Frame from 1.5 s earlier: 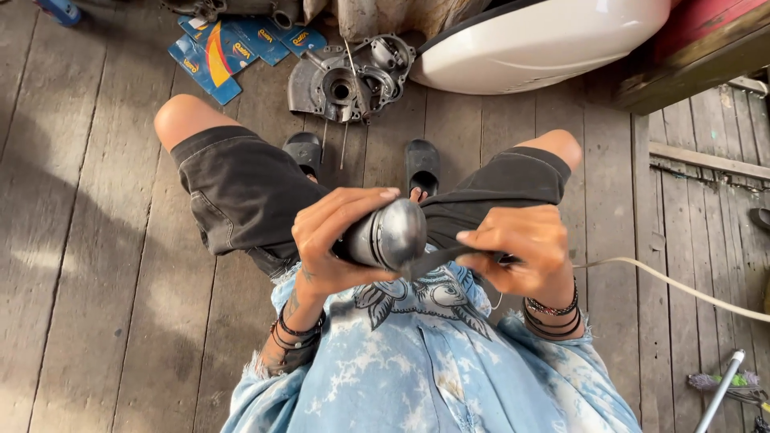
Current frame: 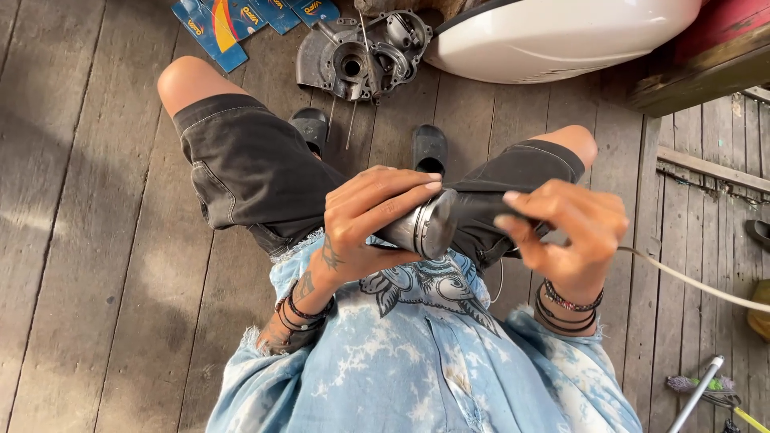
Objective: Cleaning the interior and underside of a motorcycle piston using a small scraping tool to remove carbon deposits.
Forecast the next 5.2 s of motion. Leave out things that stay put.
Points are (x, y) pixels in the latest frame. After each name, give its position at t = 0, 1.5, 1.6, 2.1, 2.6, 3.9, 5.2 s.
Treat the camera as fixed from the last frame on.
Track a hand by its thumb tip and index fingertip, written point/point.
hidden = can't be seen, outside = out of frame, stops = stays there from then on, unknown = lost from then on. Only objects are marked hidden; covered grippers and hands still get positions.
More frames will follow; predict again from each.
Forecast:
silver metal piston: (416, 224) (405, 228) (410, 234) (400, 227) (377, 225) outside outside
dark folded sandpaper strip: (499, 212) (492, 226) (489, 209) (488, 220) (504, 213) outside outside
left hand: (444, 246)/(439, 189) (428, 268)/(424, 189) (435, 276)/(431, 198) (423, 272)/(409, 184) (369, 259)/(390, 156) outside outside
right hand: (504, 214)/(506, 204) (510, 226)/(505, 223) (507, 211)/(510, 205) (501, 220)/(502, 215) (500, 211)/(498, 206) outside outside

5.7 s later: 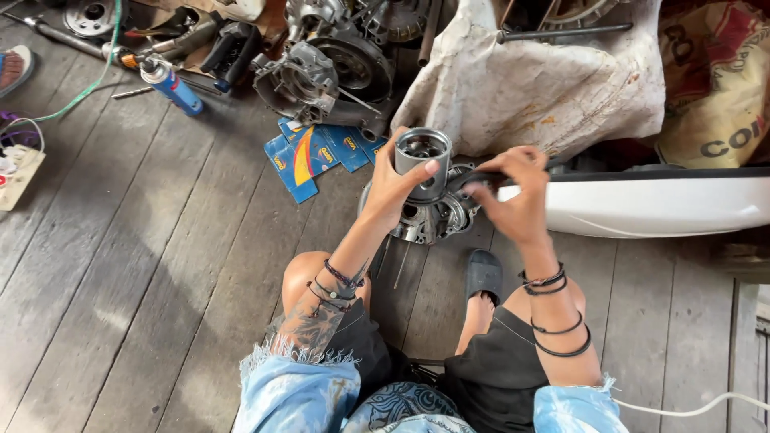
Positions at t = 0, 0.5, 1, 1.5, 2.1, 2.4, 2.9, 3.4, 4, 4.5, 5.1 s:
silver metal piston: (422, 162) (430, 168) (438, 166) (440, 166) (439, 166) (438, 161) (447, 159) (446, 166) (442, 163) (445, 167) (446, 169)
dark folded sandpaper strip: (474, 180) (470, 197) (483, 186) (468, 202) (467, 203) (472, 199) (482, 194) (492, 187) (487, 189) (471, 206) (483, 196)
left hand: (440, 165)/(429, 145) (439, 155)/(441, 156) (449, 153)/(449, 154) (461, 163)/(451, 155) (460, 163)/(452, 150) (464, 166)/(452, 134) (460, 163)/(454, 132) (464, 177)/(451, 137) (460, 172)/(447, 134) (458, 170)/(456, 141) (460, 168)/(463, 144)
right hand: (461, 191)/(478, 172) (455, 208)/(474, 187) (471, 192)/(491, 177) (447, 218)/(472, 193) (445, 221)/(472, 197) (452, 214)/(476, 192) (462, 211)/(489, 189) (477, 198)/(504, 182) (466, 207)/(493, 184) (449, 223)/(478, 199) (465, 214)/(488, 190)

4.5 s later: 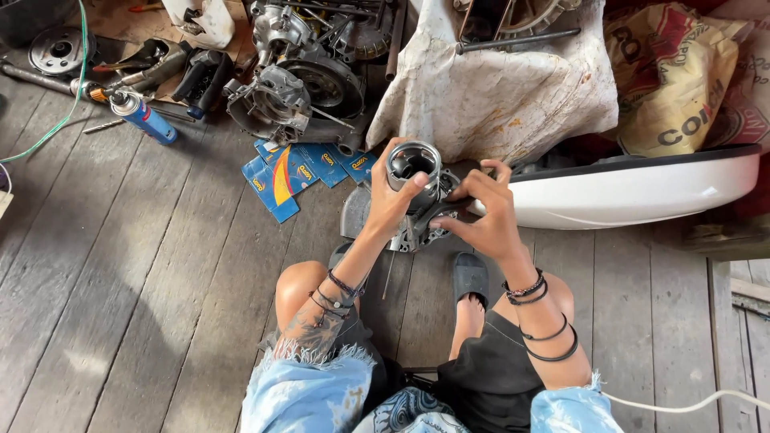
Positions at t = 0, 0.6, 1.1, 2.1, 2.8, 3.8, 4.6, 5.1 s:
silver metal piston: (415, 172) (416, 174) (416, 172) (426, 179) stops
dark folded sandpaper strip: (445, 208) (455, 197) (456, 193) (474, 183) (468, 193) (471, 191) (479, 180) (474, 188)
left hand: (427, 174)/(424, 147) (429, 172)/(431, 149) (423, 165)/(430, 147) (444, 176)/(441, 151) (450, 177)/(446, 152) (441, 176)/(444, 151) (443, 177)/(442, 149) (446, 183)/(440, 148)
right hand: (425, 227)/(451, 201) (439, 217)/(460, 192) (439, 206)/(462, 192) (460, 197)/(481, 180) (451, 210)/(475, 186) (456, 206)/(478, 186) (465, 190)/(488, 179) (464, 201)/(482, 184)

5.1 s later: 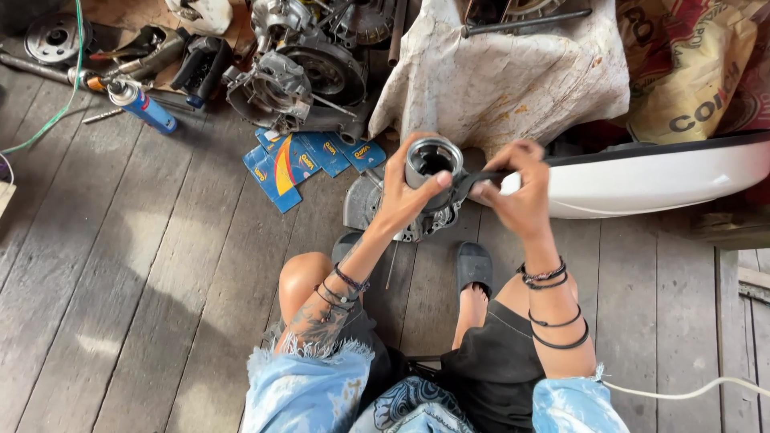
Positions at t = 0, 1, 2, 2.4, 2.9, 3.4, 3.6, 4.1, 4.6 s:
dark folded sandpaper strip: (479, 178) (475, 182) (479, 179) (468, 184) (487, 167) (461, 191) (464, 189) (451, 203) (464, 187)
left hand: (451, 174)/(445, 138) (450, 172)/(445, 138) (453, 175)/(444, 137) (428, 159)/(438, 134) (437, 169)/(441, 132) (434, 172)/(432, 131) (420, 168)/(431, 150) (430, 170)/(435, 140) (414, 165)/(441, 146)
right hand: (469, 191)/(488, 174) (463, 198)/(482, 178) (470, 190)/(485, 175) (452, 198)/(475, 186) (478, 174)/(491, 169) (444, 211)/(466, 184) (447, 206)/(469, 187) (430, 227)/(454, 199) (449, 203)/(470, 183)

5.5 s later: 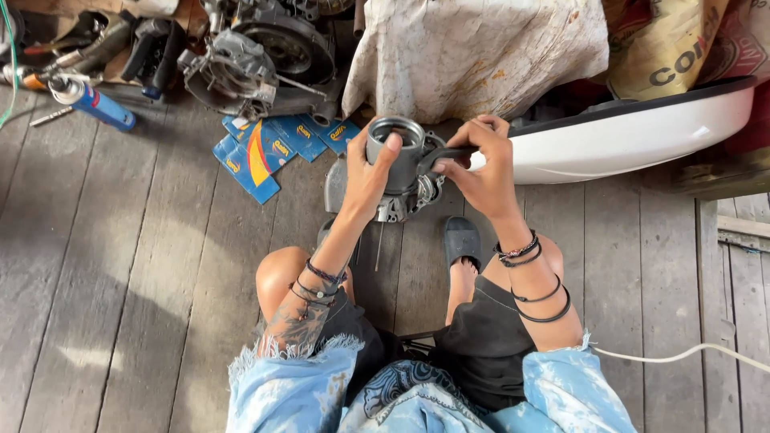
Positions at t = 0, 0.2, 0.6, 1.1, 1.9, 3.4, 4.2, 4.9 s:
dark folded sandpaper strip: (445, 153) (434, 175) (443, 164) (429, 171) (448, 163) (427, 180) (431, 176) (427, 184)
left hand: (398, 133)/(407, 132) (395, 130)/(401, 133) (405, 136)/(408, 145) (379, 125)/(390, 126) (408, 146)/(399, 147) (387, 128)/(398, 124) (380, 134)/(398, 124) (382, 138)/(392, 120)
right hand: (427, 166)/(448, 155) (416, 190)/(440, 167) (425, 182)/(449, 163) (412, 186)/(438, 166) (434, 178)/(450, 157) (410, 200)/(436, 176) (417, 198)/(439, 172) (409, 207)/(432, 175)

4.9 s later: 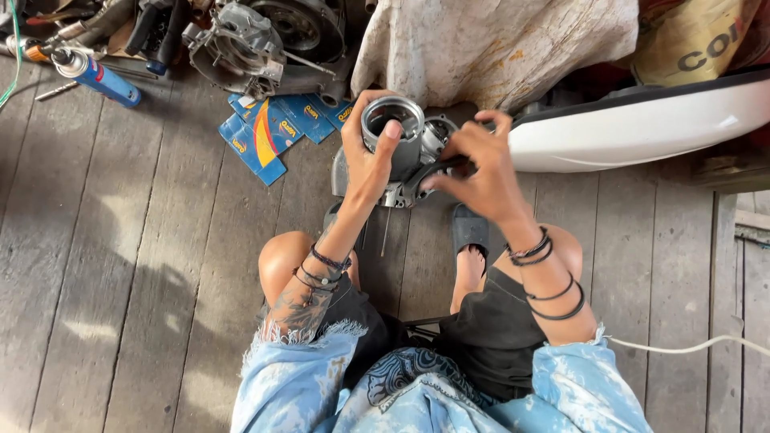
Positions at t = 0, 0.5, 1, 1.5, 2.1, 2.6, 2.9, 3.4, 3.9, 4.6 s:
silver metal piston: (393, 133) (395, 134) (406, 146) (409, 143) (412, 149) (402, 145) (398, 134) (405, 139) (402, 136) (409, 135)
dark folded sandpaper strip: (437, 168) (428, 176) (447, 162) (455, 157) (463, 155) (444, 166) (430, 170) (453, 148) (429, 167) (439, 163)
left hand: (392, 119)/(403, 100) (393, 120)/(406, 103) (398, 118)/(421, 120) (395, 118)/(415, 127) (401, 120)/(422, 129) (395, 120)/(413, 123) (400, 115)/(406, 103) (429, 129)/(412, 117) (427, 123)/(408, 97) (423, 119)/(418, 100)
right hand: (418, 192)/(442, 160) (406, 199)/(436, 168) (427, 188)/(455, 155) (434, 182)/(462, 150) (444, 178)/(468, 150) (427, 188)/(455, 161) (413, 188)/(442, 162) (433, 165)/(461, 145) (415, 181)/(441, 160) (415, 184)/(443, 157)

